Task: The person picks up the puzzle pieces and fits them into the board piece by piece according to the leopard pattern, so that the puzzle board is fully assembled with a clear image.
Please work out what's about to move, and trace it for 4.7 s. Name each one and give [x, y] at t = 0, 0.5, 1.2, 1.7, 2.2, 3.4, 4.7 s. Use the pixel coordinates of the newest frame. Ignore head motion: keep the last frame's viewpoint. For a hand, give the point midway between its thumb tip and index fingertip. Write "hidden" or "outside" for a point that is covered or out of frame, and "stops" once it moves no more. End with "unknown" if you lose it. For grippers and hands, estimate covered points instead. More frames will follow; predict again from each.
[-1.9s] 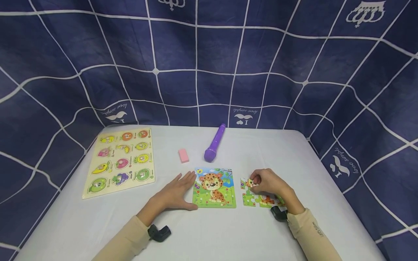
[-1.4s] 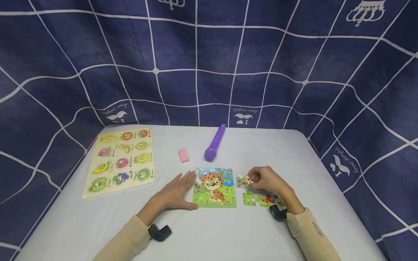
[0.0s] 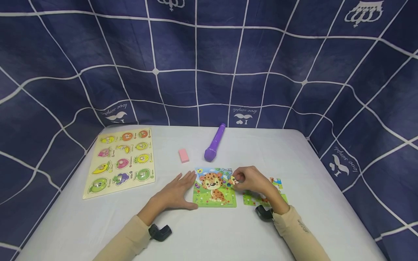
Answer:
green and orange jigsaw piece with leopard cheek: [231, 181] [213, 186] [205, 185] stops
right hand: [232, 185] [214, 189] [204, 189] [204, 189] [204, 190] [207, 188] [229, 190]

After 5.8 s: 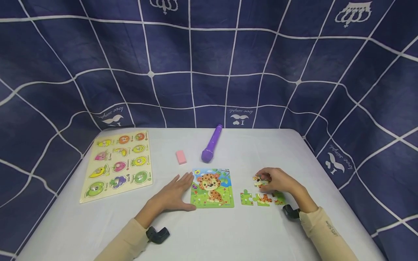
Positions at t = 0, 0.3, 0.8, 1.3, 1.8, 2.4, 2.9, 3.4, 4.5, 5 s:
jigsaw piece with leopard face: [261, 181] [260, 181] [261, 181] [260, 181] [261, 180] [260, 180] [257, 181] [257, 181] [227, 183] [215, 185]
right hand: [258, 185] [259, 184] [259, 184] [260, 184] [261, 185] [260, 184] [258, 184] [256, 185] [227, 185] [215, 186]

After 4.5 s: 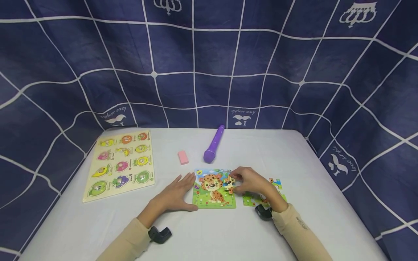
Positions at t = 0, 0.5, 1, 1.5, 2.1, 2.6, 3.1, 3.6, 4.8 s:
jigsaw piece with leopard face: [229, 183] [217, 185] stops
right hand: [229, 186] [217, 187] [213, 188] stops

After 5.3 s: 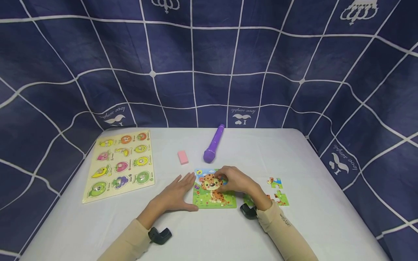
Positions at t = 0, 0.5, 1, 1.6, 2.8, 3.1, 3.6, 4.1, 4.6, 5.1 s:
right hand: [213, 186] [215, 186] [241, 184] [270, 184] [279, 188] stops

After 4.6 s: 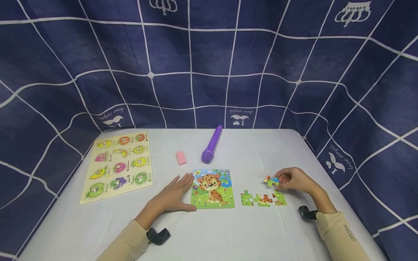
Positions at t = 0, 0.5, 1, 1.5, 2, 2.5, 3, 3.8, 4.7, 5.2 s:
blue and green jigsaw piece: [272, 181] [271, 181] [264, 181] [250, 181] [235, 184] [225, 185] stops
right hand: [277, 185] [276, 185] [269, 186] [254, 185] [238, 188] [226, 189] stops

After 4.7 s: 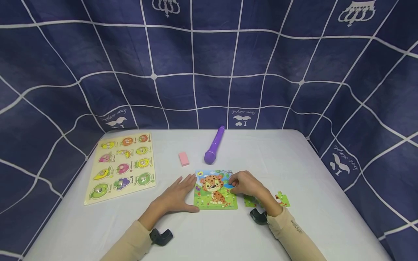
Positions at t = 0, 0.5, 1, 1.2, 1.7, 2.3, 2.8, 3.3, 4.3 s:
right hand: [228, 192] [228, 189] [228, 190] [229, 190] [234, 190] [243, 197] [249, 201] [250, 203] [251, 204]

